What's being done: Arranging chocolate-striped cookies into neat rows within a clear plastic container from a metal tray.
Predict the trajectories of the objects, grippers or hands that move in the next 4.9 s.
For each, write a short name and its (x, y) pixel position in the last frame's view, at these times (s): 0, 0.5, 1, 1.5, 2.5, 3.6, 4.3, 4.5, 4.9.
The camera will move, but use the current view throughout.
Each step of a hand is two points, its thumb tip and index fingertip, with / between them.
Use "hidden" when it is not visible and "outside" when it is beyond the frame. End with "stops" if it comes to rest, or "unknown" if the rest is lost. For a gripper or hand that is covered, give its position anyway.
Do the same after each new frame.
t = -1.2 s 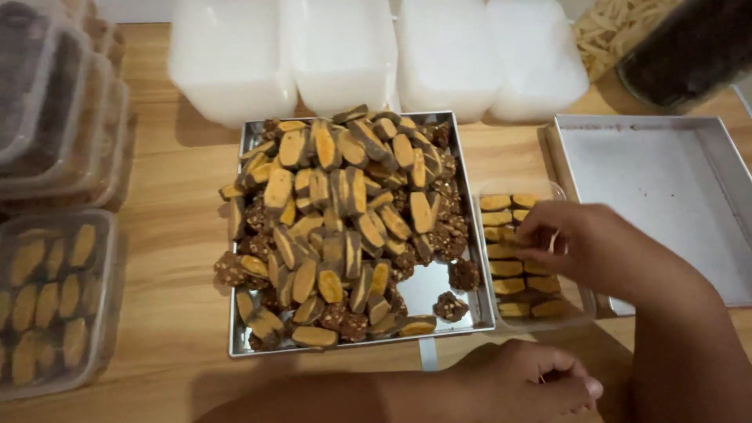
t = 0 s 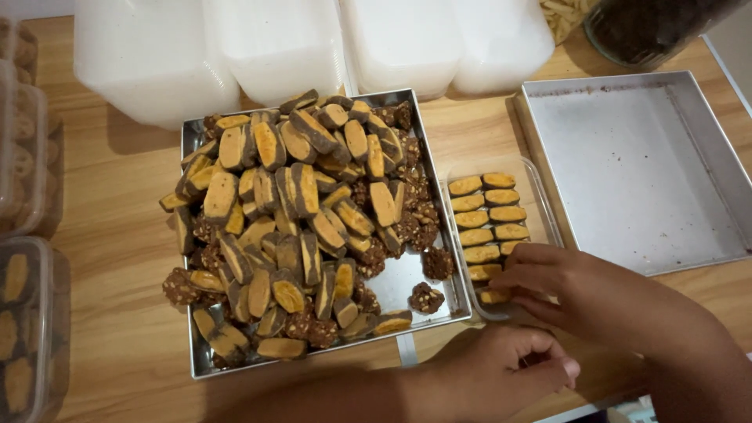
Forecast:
chocolate-striped cookie: (524, 289) (524, 289) (524, 289) (524, 289) hidden (540, 289) stops
left hand: (576, 367)/(563, 384) (572, 360)/(566, 380) (571, 359)/(566, 382) (589, 401)/(579, 404) (480, 299)/(478, 304) (495, 304)/(490, 313) (491, 309)/(490, 314) (490, 305)/(488, 315) (490, 303)/(485, 314)
right hand: (506, 304)/(488, 296) (512, 299)/(490, 291) (503, 296)/(492, 286) (513, 274)/(507, 261) (523, 344)/(509, 310) (557, 301)/(552, 298) (550, 313)/(537, 305) (554, 311)/(534, 304) (522, 246)/(515, 230)

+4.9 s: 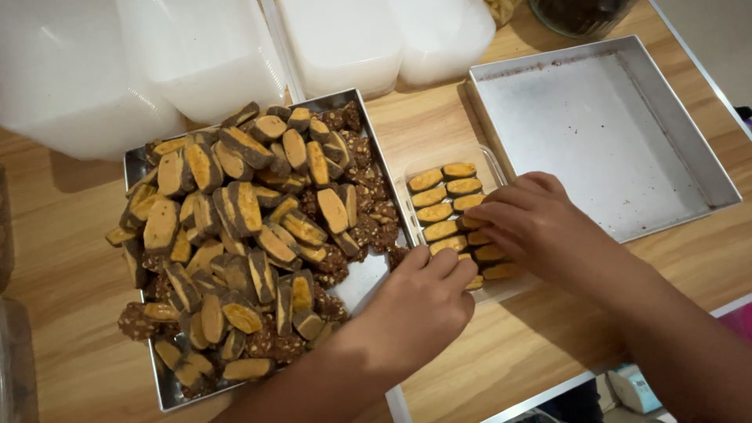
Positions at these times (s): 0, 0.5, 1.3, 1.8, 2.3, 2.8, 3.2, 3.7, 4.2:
chocolate-striped cookie: (501, 270) (501, 270) (490, 271) (488, 275) (482, 277) hidden hidden hidden (497, 273)
left hand: (454, 296)/(450, 308) (456, 296)/(451, 303) (452, 299)/(452, 306) (449, 298)/(449, 305) (449, 290)/(450, 302) (434, 290)/(462, 296) (447, 279)/(461, 295) (457, 287)/(468, 292) (297, 182)/(288, 174)
right hand: (480, 234)/(470, 219) (526, 278)/(481, 263) (519, 291)/(475, 305) (505, 289)/(484, 285) (501, 289)/(474, 285) (528, 270)/(487, 275) (525, 284)/(483, 292) (525, 287)/(488, 290) (521, 279)/(486, 276)

